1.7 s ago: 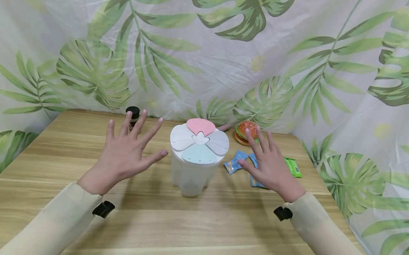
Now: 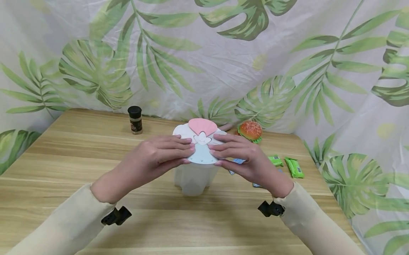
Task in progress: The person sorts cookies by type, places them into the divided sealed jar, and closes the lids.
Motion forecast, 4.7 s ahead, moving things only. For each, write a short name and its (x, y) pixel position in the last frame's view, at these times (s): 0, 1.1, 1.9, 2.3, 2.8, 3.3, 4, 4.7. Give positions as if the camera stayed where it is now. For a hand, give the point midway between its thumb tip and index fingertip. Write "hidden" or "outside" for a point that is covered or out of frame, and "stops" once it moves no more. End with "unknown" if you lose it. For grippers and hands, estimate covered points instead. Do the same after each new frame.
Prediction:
light teal hinged jar lid flap: (202, 154) (204, 149) (205, 135) stops
left hand: (184, 157) (186, 154) (185, 143) stops
right hand: (207, 160) (209, 154) (211, 136) (211, 134) (216, 133) (229, 150) (223, 163) (227, 161)

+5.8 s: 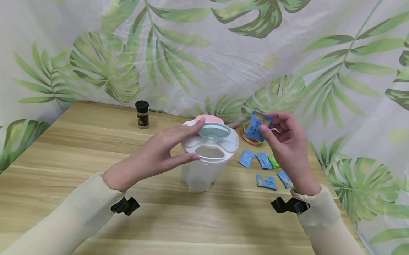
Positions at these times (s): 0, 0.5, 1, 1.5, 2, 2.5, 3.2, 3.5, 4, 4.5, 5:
blue cookie packet: (257, 126) (221, 140) (207, 154) (202, 182) stops
blue cookie packet: (266, 182) (266, 182) (266, 182) (266, 182) (266, 182) (266, 182) (266, 182) (267, 179) (267, 179) (268, 185) (267, 164)
right hand: (254, 123) (222, 139) (208, 159) (207, 161) (209, 161) (233, 158) (250, 171) (254, 176) (254, 176) (254, 178) (256, 158)

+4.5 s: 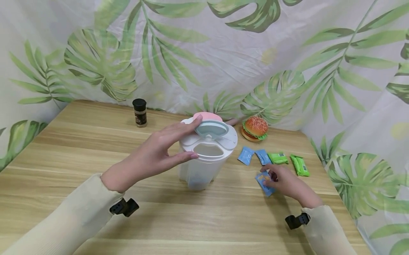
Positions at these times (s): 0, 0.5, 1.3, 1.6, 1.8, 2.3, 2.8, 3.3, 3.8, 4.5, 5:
blue cookie packet: (266, 183) (262, 162) (246, 138) (223, 141) (215, 146) (210, 150) (209, 151) (206, 149) (210, 151) hidden hidden
right hand: (253, 176) (254, 156) (242, 128) (215, 136) (205, 143) (199, 154) (200, 158) (200, 157) (201, 158) (211, 151) (240, 138)

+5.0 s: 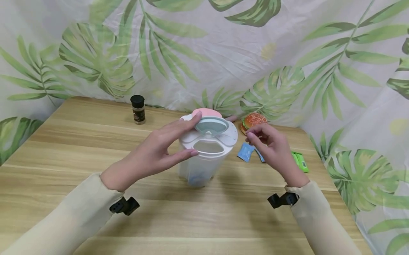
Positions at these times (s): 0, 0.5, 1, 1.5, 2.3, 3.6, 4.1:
blue cookie packet: (245, 152) (245, 152) (243, 152) (244, 153) (249, 152) (261, 129) (234, 136)
right hand: (239, 135) (236, 146) (234, 148) (235, 148) (240, 146) (255, 123) (232, 132)

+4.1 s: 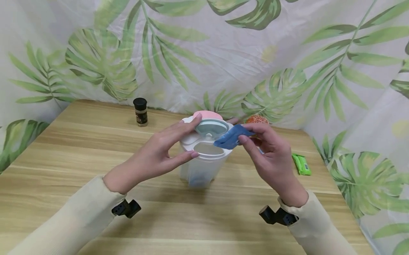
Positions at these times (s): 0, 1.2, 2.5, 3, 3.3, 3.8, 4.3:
blue cookie packet: (233, 137) (200, 173) hidden hidden hidden hidden hidden
right hand: (232, 134) (207, 156) (254, 146) (270, 165) (274, 168) (276, 171) (275, 172)

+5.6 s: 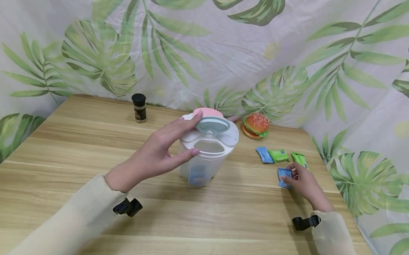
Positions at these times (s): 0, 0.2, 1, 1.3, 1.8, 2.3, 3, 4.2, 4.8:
blue cookie packet: (285, 178) (285, 178) (284, 151) (275, 139) (238, 135) (210, 145) hidden hidden hidden
right hand: (276, 173) (276, 173) (277, 147) (272, 137) (242, 134) (211, 144) (208, 150) (257, 131) (254, 149)

